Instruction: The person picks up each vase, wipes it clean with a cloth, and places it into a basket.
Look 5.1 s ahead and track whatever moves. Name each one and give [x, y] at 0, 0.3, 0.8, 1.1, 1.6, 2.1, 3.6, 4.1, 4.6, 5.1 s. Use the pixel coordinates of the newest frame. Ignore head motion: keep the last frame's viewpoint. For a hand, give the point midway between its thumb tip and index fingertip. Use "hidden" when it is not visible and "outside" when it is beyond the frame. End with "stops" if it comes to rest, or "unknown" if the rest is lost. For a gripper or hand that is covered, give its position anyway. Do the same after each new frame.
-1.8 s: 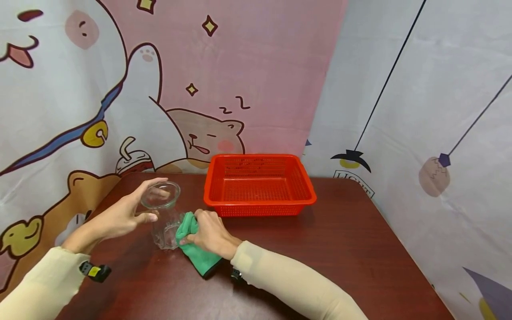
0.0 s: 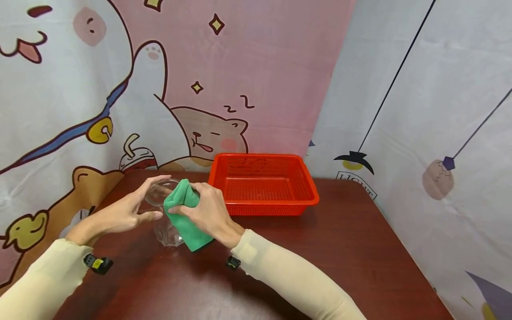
green cloth: [187, 216] [187, 216] [186, 219] [186, 220] [190, 231] [196, 240] [198, 245] [193, 236] [188, 228] [186, 216]
right hand: [182, 201] [181, 203] [181, 207] [181, 210] [185, 225] [192, 235] [195, 235] [188, 222] [183, 213] [183, 197]

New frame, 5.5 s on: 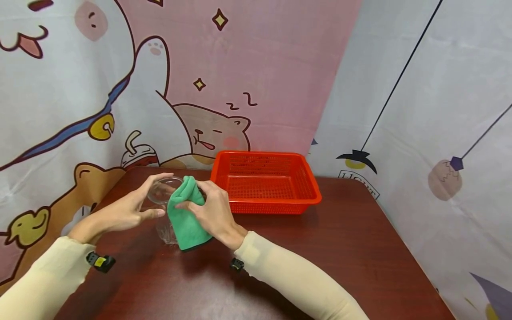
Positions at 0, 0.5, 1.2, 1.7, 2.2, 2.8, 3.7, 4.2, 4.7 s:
green cloth: [188, 214] [187, 215] [187, 217] [189, 225] [195, 236] [200, 246] [201, 246] [200, 243] [194, 231]
right hand: [186, 195] [184, 197] [185, 200] [186, 211] [193, 225] [198, 236] [200, 235] [198, 230] [192, 218]

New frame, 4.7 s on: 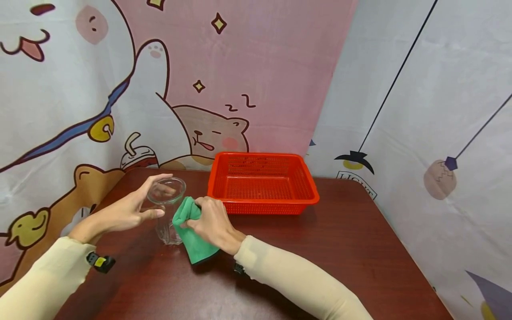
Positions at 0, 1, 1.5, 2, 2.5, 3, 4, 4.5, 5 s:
green cloth: [194, 231] [192, 209] [199, 209] [209, 213] [224, 220] [238, 226] [271, 238] [304, 240] [329, 235]
right hand: [191, 219] [191, 192] [197, 192] [208, 196] [223, 203] [237, 210] [270, 224] [300, 227] [328, 223]

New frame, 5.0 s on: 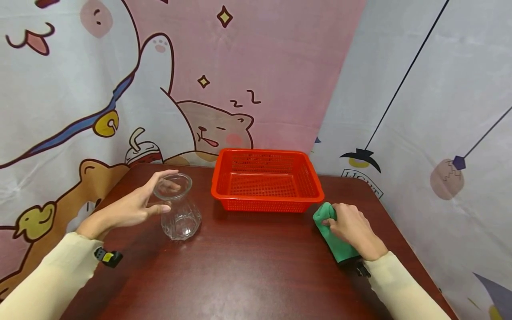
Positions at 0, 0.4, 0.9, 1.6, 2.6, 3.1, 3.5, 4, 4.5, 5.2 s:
clear glass vase: [178, 208] [178, 208] [179, 208] [179, 208] [179, 208] [180, 207] [180, 207] [179, 207] [180, 206] [183, 181]
green cloth: [334, 234] [354, 229] [356, 228] [356, 227] [370, 222] stops
left hand: [176, 191] [177, 191] [177, 191] [178, 191] [178, 192] [178, 191] [179, 198] [182, 207] [183, 206] [185, 183]
right hand: [333, 222] [359, 216] [358, 220] [359, 203] [321, 177] [311, 180] [311, 181] unknown

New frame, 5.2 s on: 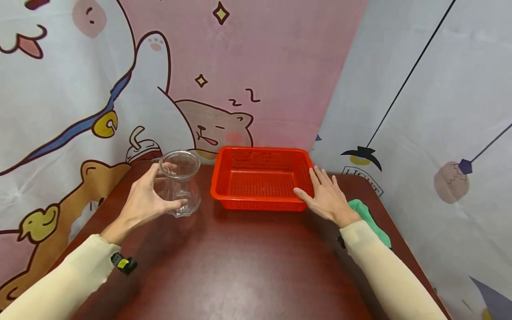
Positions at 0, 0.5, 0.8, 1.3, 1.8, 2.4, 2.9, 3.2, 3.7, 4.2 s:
clear glass vase: [181, 185] [195, 161] [209, 151] [220, 147] [225, 148] [235, 149] [244, 152] [249, 154] [255, 160] [259, 166]
left hand: [183, 186] [199, 160] [214, 150] [226, 144] [234, 144] [244, 146] [254, 150] [260, 153] [266, 159] [269, 166]

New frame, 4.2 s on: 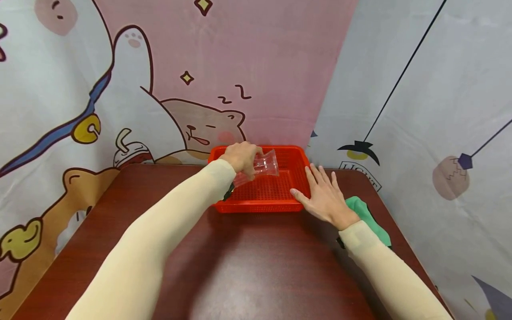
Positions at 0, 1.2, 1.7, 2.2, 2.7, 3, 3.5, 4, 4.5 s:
clear glass vase: [251, 168] [254, 178] stops
left hand: [263, 167] [263, 176] [261, 174] [262, 173] [262, 165] [252, 162] [234, 164] [213, 169] [191, 181]

